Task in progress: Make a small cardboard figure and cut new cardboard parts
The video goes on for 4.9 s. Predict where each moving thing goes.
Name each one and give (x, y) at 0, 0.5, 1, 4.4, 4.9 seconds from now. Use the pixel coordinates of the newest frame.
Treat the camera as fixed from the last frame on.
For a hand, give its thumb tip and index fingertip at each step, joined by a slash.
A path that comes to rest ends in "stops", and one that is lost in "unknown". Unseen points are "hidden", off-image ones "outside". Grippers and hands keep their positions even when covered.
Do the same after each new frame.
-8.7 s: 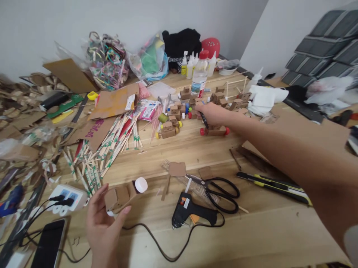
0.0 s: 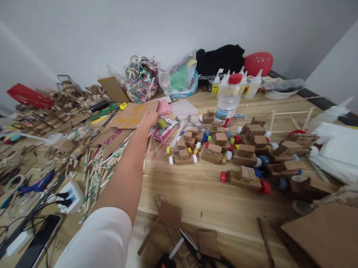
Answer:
bunch of pink straws: hidden (148, 91) hidden (171, 129) (165, 130)
left hand: (156, 119)/(160, 118) (150, 110)/(147, 108) (147, 142)/(141, 142) (172, 136)/(169, 132) (166, 131)/(163, 129)

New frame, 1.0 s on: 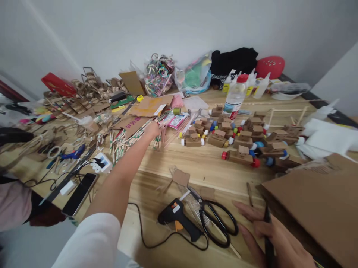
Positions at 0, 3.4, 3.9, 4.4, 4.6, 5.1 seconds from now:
black pen: (268, 238) hidden hidden (277, 234) (274, 232) (257, 224)
bunch of pink straws: hidden (183, 120) (179, 120) (160, 113) (148, 114) (141, 139)
left hand: (163, 128)/(157, 129) (184, 126)/(182, 122) (180, 121)/(177, 119) (165, 118)/(163, 121) (159, 118)/(158, 123) (149, 139)/(146, 138)

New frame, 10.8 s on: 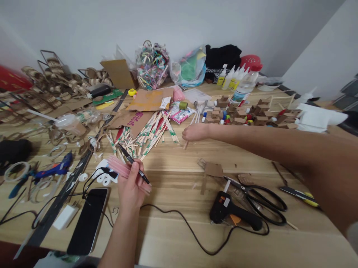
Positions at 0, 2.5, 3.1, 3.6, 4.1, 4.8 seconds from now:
black pen: (133, 163) (132, 162) (133, 163) (129, 161) (129, 163) (141, 155)
bunch of pink straws: (128, 173) (126, 172) (127, 172) (123, 171) (123, 171) (128, 154)
left hand: (138, 161)/(136, 163) (136, 158)/(133, 161) (140, 160)/(134, 163) (135, 159)/(132, 162) (134, 159)/(130, 162) (148, 144)/(139, 151)
right hand: (188, 145)/(182, 140) (185, 157)/(181, 154) (187, 133)/(186, 130) unknown

